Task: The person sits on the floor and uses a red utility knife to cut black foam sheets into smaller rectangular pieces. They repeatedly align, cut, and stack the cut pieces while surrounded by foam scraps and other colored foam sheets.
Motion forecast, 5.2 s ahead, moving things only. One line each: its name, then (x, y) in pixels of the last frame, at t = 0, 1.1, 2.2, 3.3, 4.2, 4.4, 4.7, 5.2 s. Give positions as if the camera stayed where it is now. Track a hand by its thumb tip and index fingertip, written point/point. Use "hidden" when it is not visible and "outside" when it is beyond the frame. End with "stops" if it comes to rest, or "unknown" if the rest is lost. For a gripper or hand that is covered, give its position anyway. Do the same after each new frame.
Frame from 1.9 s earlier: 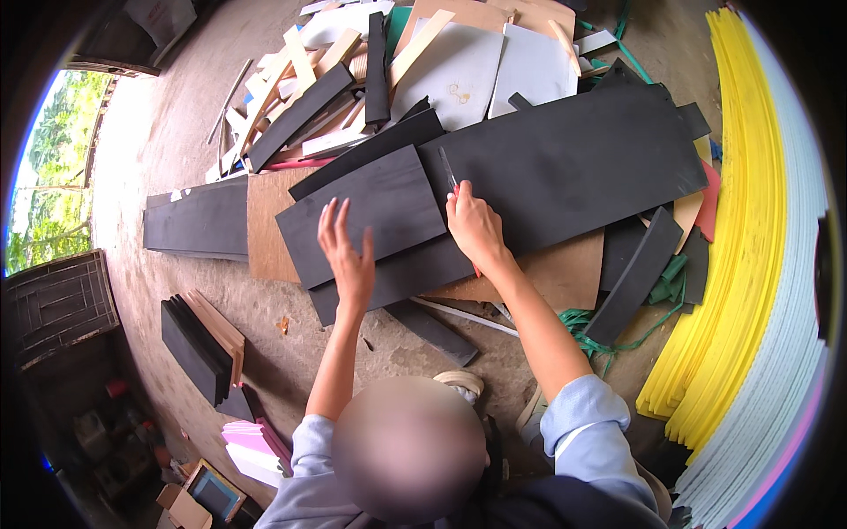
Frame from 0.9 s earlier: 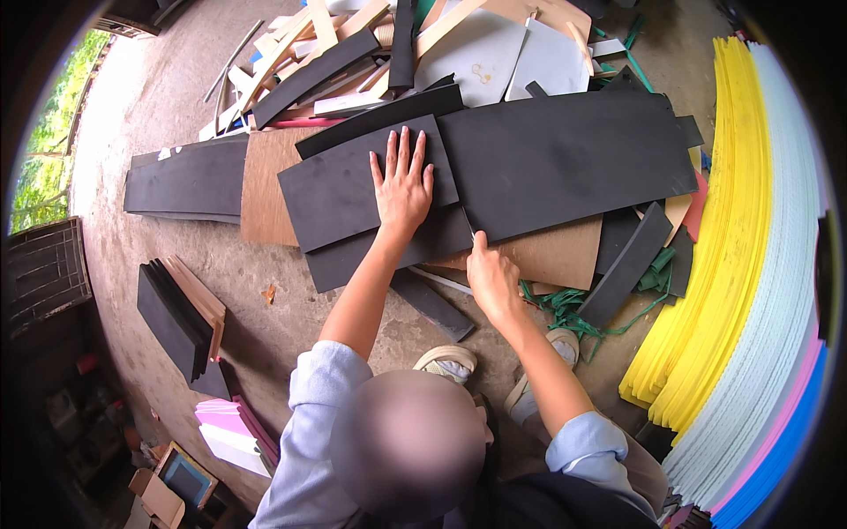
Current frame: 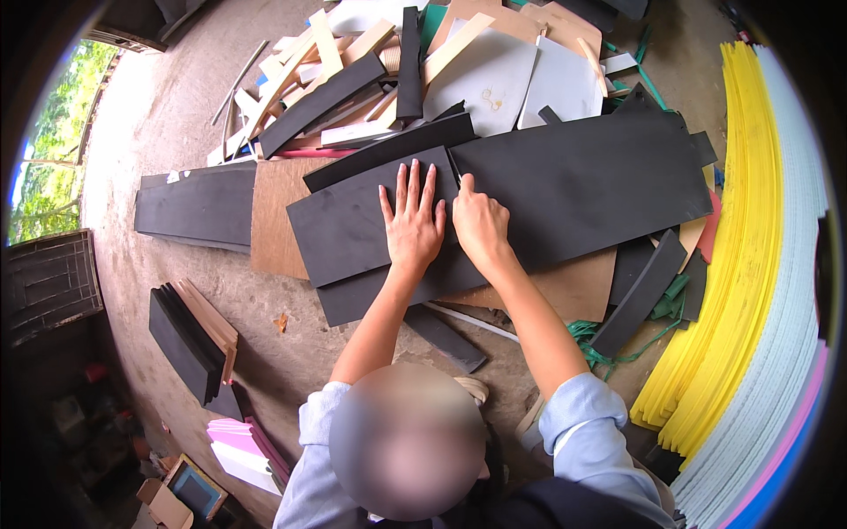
red utility knife: (464, 193) (506, 318) (499, 222) (626, 229) (555, 244) stops
black foam template rectangle: (369, 216) (376, 217) (264, 233) stops
long black foam sheet: (536, 198) (536, 198) (510, 203) (556, 175) (562, 188) (566, 187) (572, 188) (572, 194)
left hand: (441, 202)/(432, 168) (442, 200)/(431, 166) (415, 215)/(398, 167) (519, 198)/(497, 174) (531, 215)/(518, 203) (534, 211)/(520, 200) (530, 217)/(519, 203) (528, 227)/(519, 213)
right hand: (462, 201)/(471, 194) (498, 330)/(505, 323) (490, 209)/(499, 209) (622, 229)/(631, 226) (554, 250)/(566, 254) (555, 254)/(567, 258) (554, 254)/(565, 261) (555, 257)/(560, 255)

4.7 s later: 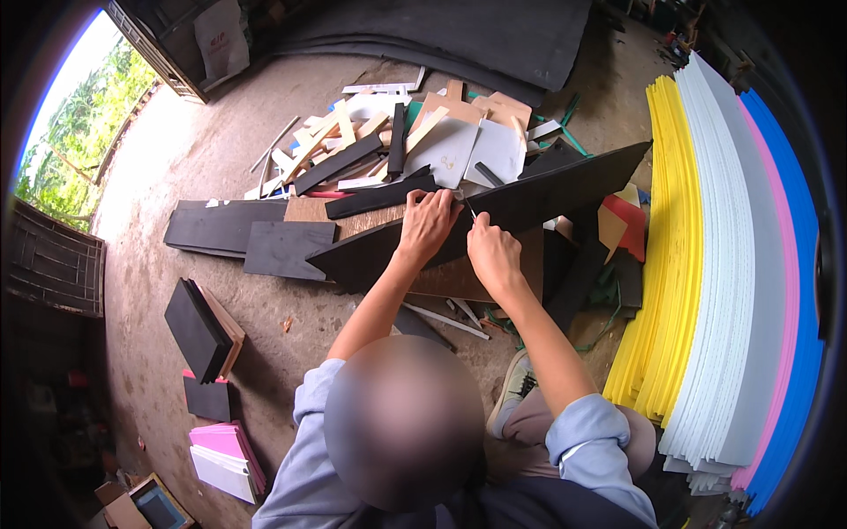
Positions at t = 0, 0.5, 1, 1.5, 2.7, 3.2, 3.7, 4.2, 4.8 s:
red utility knife: (476, 221) (474, 222) (481, 300) hidden (429, 209) (415, 210) (449, 258) (424, 246) (447, 240)
black foam template rectangle: (287, 249) (287, 249) (287, 249) (287, 249) (287, 249) (287, 249) (292, 250) (254, 243) (349, 258)
long black foam sheet: (500, 210) (500, 213) (530, 209) (538, 206) stops
black foam rectangular panel: hidden hidden (380, 251) (382, 247) (352, 172) (370, 222) (399, 271) (382, 258) (408, 238)
left hand: (458, 208)/(450, 200) (457, 215)/(450, 205) (460, 221)/(453, 210) (449, 204)/(440, 193) (379, 231)/(374, 216) (307, 312)/(306, 308) (307, 269)/(299, 281) (253, 270)/(249, 271) (335, 287)/(329, 278)
right hand: (474, 226)/(483, 232) (477, 231)/(482, 234) (479, 315)/(486, 312) (511, 300)/(515, 303) (396, 192)/(410, 189) (412, 219)/(415, 207) (451, 272)/(454, 262) (427, 260)/(430, 251) (457, 251)/(462, 236)

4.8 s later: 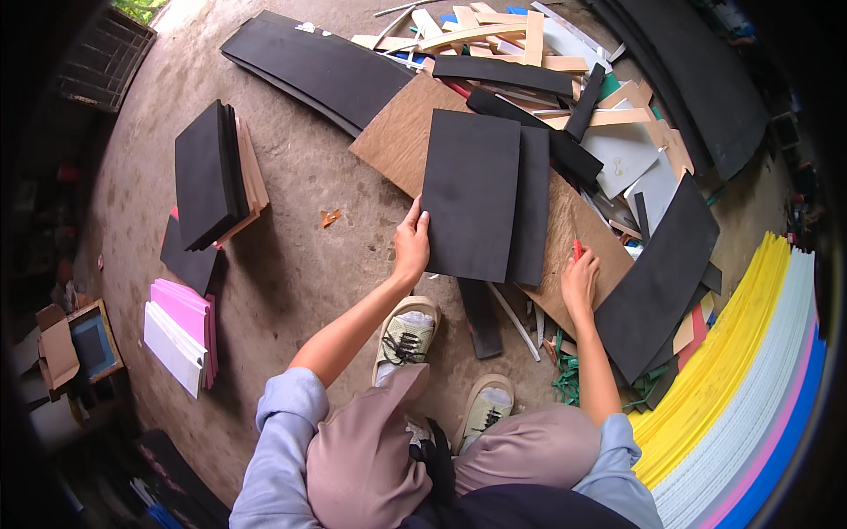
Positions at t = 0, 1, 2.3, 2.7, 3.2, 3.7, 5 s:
black foam rectangular panel: (531, 206) (522, 206) (514, 186) (510, 184) (504, 182) (503, 183) (550, 233)
left hand: (425, 213)/(421, 195) (424, 231)/(416, 204) (424, 227)/(424, 197) (424, 228)/(425, 197) (425, 227)/(426, 182) (439, 169)/(422, 125) (470, 289)/(487, 228)
right hand: (571, 259)/(585, 248) (527, 236)/(544, 209) (503, 231)/(515, 202) (503, 232)/(515, 202) (502, 233)/(516, 200) (499, 232)/(515, 197) (495, 238)/(512, 210)

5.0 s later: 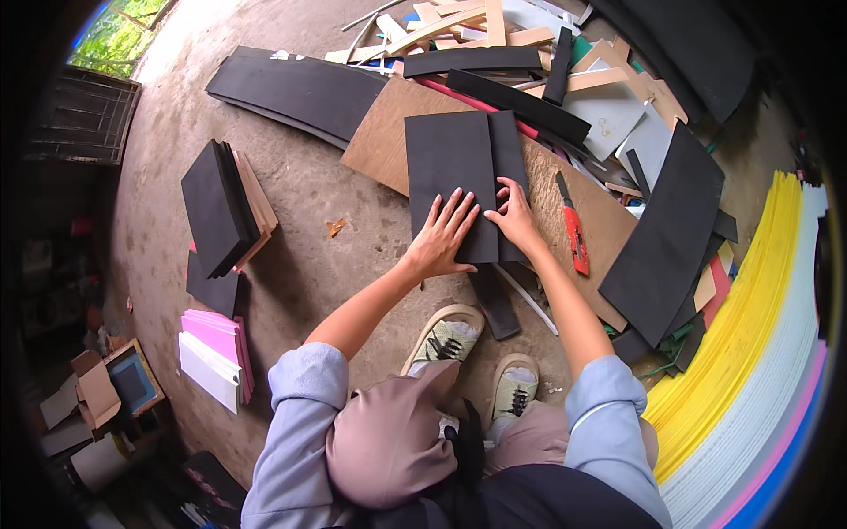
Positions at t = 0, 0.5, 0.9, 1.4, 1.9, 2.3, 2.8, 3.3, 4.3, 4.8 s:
red utility knife: (573, 225) (568, 209) (498, 141) (496, 154) (507, 323) (505, 145) (498, 157) (504, 320) (501, 212) (515, 288)
left hand: (474, 268)/(478, 207) (465, 228)/(470, 148) (466, 228)/(473, 146) (468, 227)/(474, 144) (468, 220)/(475, 139) (469, 225)/(475, 144) (471, 226)/(476, 144) (469, 217)/(474, 136) (467, 224)/(470, 141) (464, 219)/(468, 139)
right hand: (491, 215)/(503, 184) (567, 222)/(579, 205) (493, 146)/(504, 145) (491, 153)/(503, 150) (507, 325)/(516, 322) (502, 149)/(512, 148) (494, 155)/(504, 155) (506, 325)/(512, 322) (499, 214)/(506, 213) (517, 296)/(526, 299)

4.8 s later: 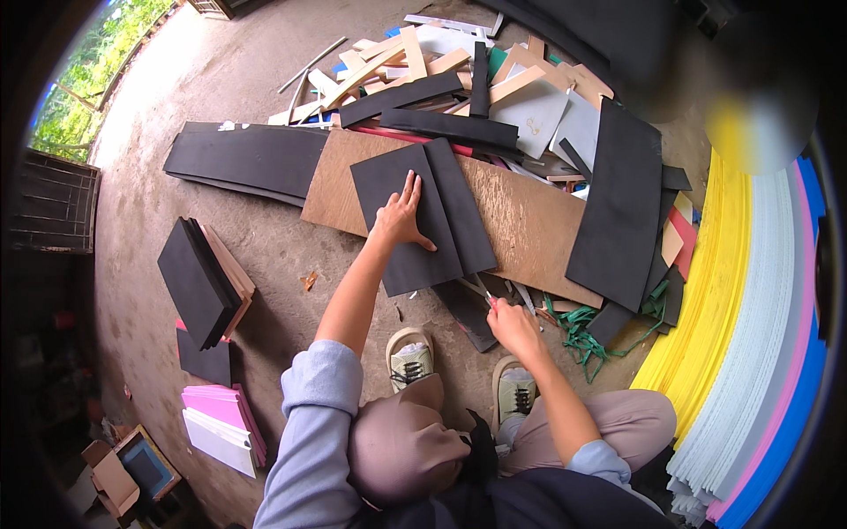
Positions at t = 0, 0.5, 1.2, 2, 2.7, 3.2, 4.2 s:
red utility knife: (492, 302) (478, 198) (578, 160) (605, 235) (542, 230) (535, 230) (504, 251)
black foam template rectangle: (405, 218) (405, 218) (351, 206) (340, 220) stops
black foam rectangular panel: (461, 208) (457, 202) (510, 181) (508, 248) (484, 245) (481, 240) (476, 240)
left hand: (432, 251)/(420, 177) (459, 237)/(419, 191) (399, 190)/(371, 155) (474, 175)/(455, 143) (493, 185)/(486, 161) (492, 181)/(492, 160) (514, 208)/(510, 183)
right hand: (496, 308)/(506, 309) (466, 205)/(480, 200) (550, 162)/(564, 153) (593, 202)/(604, 199) (519, 217)/(534, 211) (516, 220)/(532, 218) (493, 255)/(494, 234)

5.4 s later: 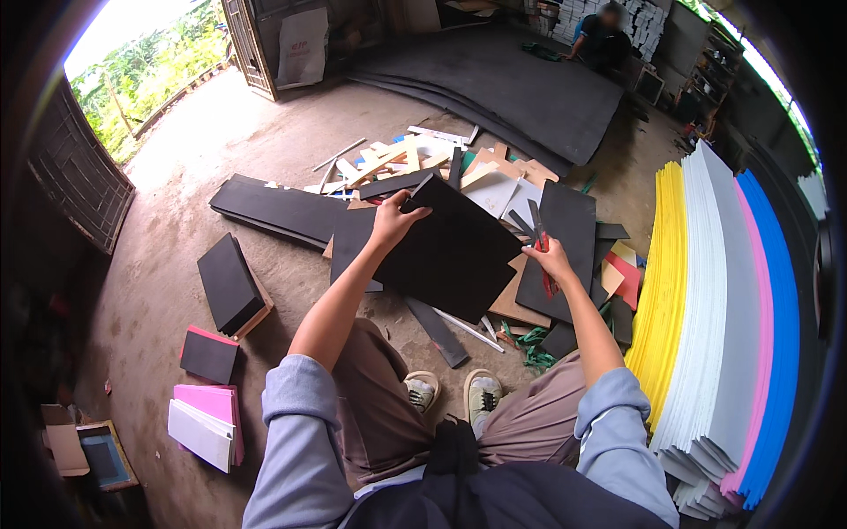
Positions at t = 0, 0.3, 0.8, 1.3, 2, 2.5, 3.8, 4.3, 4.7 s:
red utility knife: (543, 247) (529, 231) (482, 237) (460, 258) (403, 259) (403, 259) (597, 320) (614, 302) (594, 264)
long black foam sheet: (565, 245) (565, 245) (565, 245) (565, 245) (565, 245) (565, 245) (566, 253) (567, 247) (515, 258)
black foam rectangular panel: (447, 249) (431, 255) (380, 245) (351, 246) (229, 275) stops
narrow black foam strip: hidden (448, 207) (502, 197) stops
left hand: (429, 213)/(414, 198) (400, 210)/(390, 203) (330, 238)/(320, 240) (311, 265)/(303, 263) (218, 313)/(215, 315) (305, 298)/(295, 291) (527, 302)/(518, 290) (528, 273)/(523, 266) (441, 244)/(447, 249)
right hand: (523, 248)/(533, 248) (512, 236)/(521, 229) (481, 248)/(488, 237) (429, 256)/(437, 247) (261, 282)/(264, 276) (386, 270)/(382, 266) (594, 334)/(595, 335) (608, 310)/(606, 309) (590, 269)/(587, 267)

